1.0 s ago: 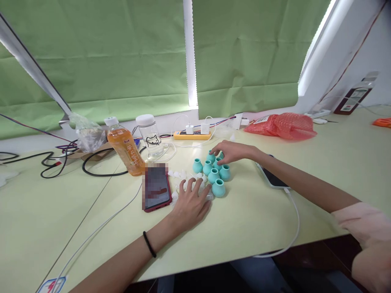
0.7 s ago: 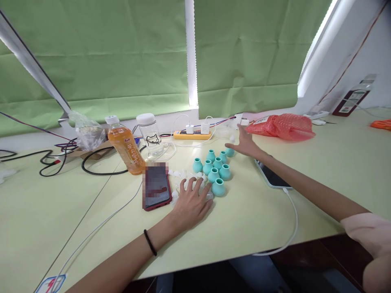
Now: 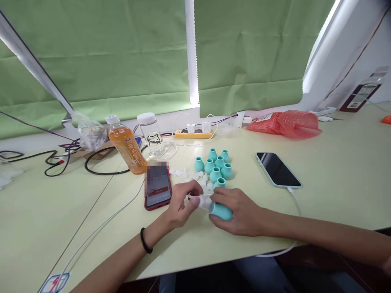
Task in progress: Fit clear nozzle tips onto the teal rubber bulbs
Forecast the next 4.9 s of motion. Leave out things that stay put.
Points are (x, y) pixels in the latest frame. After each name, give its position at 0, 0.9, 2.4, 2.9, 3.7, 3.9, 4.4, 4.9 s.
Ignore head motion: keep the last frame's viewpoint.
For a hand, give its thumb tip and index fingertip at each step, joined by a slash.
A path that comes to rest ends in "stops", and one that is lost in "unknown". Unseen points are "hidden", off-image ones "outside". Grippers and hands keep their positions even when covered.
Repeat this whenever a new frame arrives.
teal rubber bulb: (222, 212) (223, 213) (229, 193) (224, 207) (249, 147) (244, 155) (236, 164) (231, 161)
clear nozzle tip: (203, 203) (204, 208) (210, 183) (203, 202) (195, 178) (187, 160) (190, 159) hidden
left hand: (201, 196)/(200, 200) (200, 187)/(210, 183) (199, 178)/(202, 179) (201, 184)/(203, 182) (202, 178)/(196, 177) (189, 165)/(191, 160) (191, 164)/(193, 157) (199, 176)/(197, 165)
right hand: (214, 214)/(213, 207) (217, 220)/(213, 208) (219, 196)/(225, 192) (217, 215)/(217, 206) (244, 148)/(241, 147) (239, 151)/(239, 150) (236, 163)/(234, 156) (232, 161)/(230, 157)

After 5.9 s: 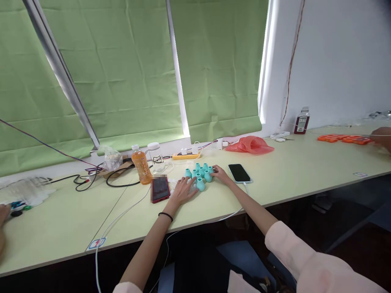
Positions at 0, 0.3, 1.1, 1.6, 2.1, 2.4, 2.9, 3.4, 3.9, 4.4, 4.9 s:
left hand: (198, 189)/(197, 177) (197, 190)/(196, 183) (194, 189)/(193, 186) (192, 188)/(192, 187) (178, 181)/(182, 176) (178, 182)/(181, 181) (177, 177)/(183, 175) (181, 180)/(179, 181) (184, 184)/(185, 185) (188, 188)/(188, 185) (188, 189)/(190, 187)

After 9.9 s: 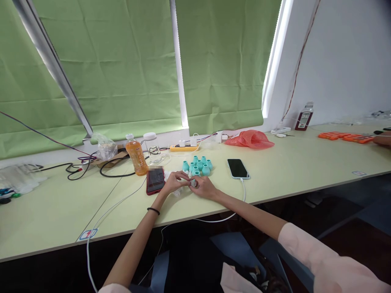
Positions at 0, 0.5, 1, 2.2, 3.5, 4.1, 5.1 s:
teal rubber bulb: (195, 173) (195, 173) (195, 173) (195, 173) (195, 173) (197, 179) (182, 177)
clear nozzle tip: (194, 183) (193, 183) (192, 182) (192, 181) (196, 171) (198, 173) (193, 178)
left hand: (191, 183)/(191, 181) (189, 182)/(191, 180) (187, 181)/(191, 179) (188, 183)/(191, 179) (191, 181)/(191, 171) (198, 185)/(197, 177) (191, 182)/(189, 176)
right hand: (191, 185)/(189, 181) (190, 185)/(190, 181) (190, 184)/(189, 180) (189, 183)/(189, 178) (195, 173)/(196, 167) (197, 170)/(198, 173) (194, 182)/(194, 178)

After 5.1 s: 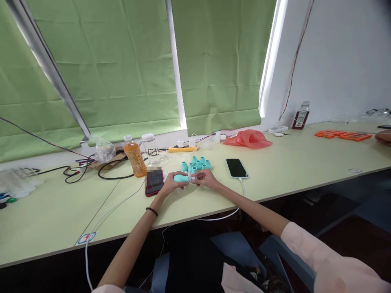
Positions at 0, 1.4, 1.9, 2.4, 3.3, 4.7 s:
teal rubber bulb: (180, 178) (184, 178) (178, 171) (183, 186) (182, 185) (214, 151)
clear nozzle tip: (192, 178) (194, 179) (180, 166) (186, 187) (189, 182) (213, 143)
left hand: (190, 183)/(188, 177) (192, 182)/(190, 176) (183, 173)/(182, 159) (188, 192)/(187, 180) (190, 183)/(193, 181) (189, 186)/(194, 185)
right hand: (193, 182)/(193, 178) (191, 176)/(193, 180) (188, 160)/(187, 164) (197, 179)/(195, 183) (191, 175)/(190, 177) (211, 138)/(215, 139)

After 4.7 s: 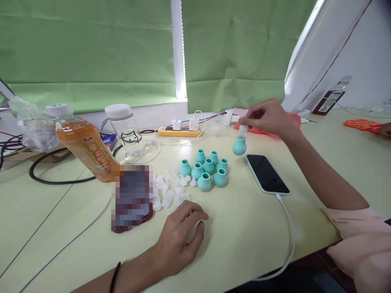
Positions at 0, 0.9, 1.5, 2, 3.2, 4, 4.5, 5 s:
teal rubber bulb: (239, 146) (235, 150) (231, 152) stops
clear nozzle tip: (243, 133) (238, 137) (236, 140) stops
clear nozzle tip: hidden (185, 200) (192, 205) (192, 204) (195, 210) (196, 215) (204, 227) (203, 218)
left hand: (201, 224)/(211, 222) (184, 205)/(186, 195) (190, 211)/(195, 203) (190, 210)/(190, 200) (192, 213)/(194, 206) (196, 218)/(192, 218) (199, 239)/(203, 238) (198, 225)/(197, 224)
right hand: (240, 122)/(245, 125) (209, 170)/(207, 163) (195, 186)/(197, 182) (201, 190)/(201, 187) (198, 190)/(189, 188) (194, 193)/(196, 190) (190, 190)/(189, 196) (191, 191)/(194, 197)

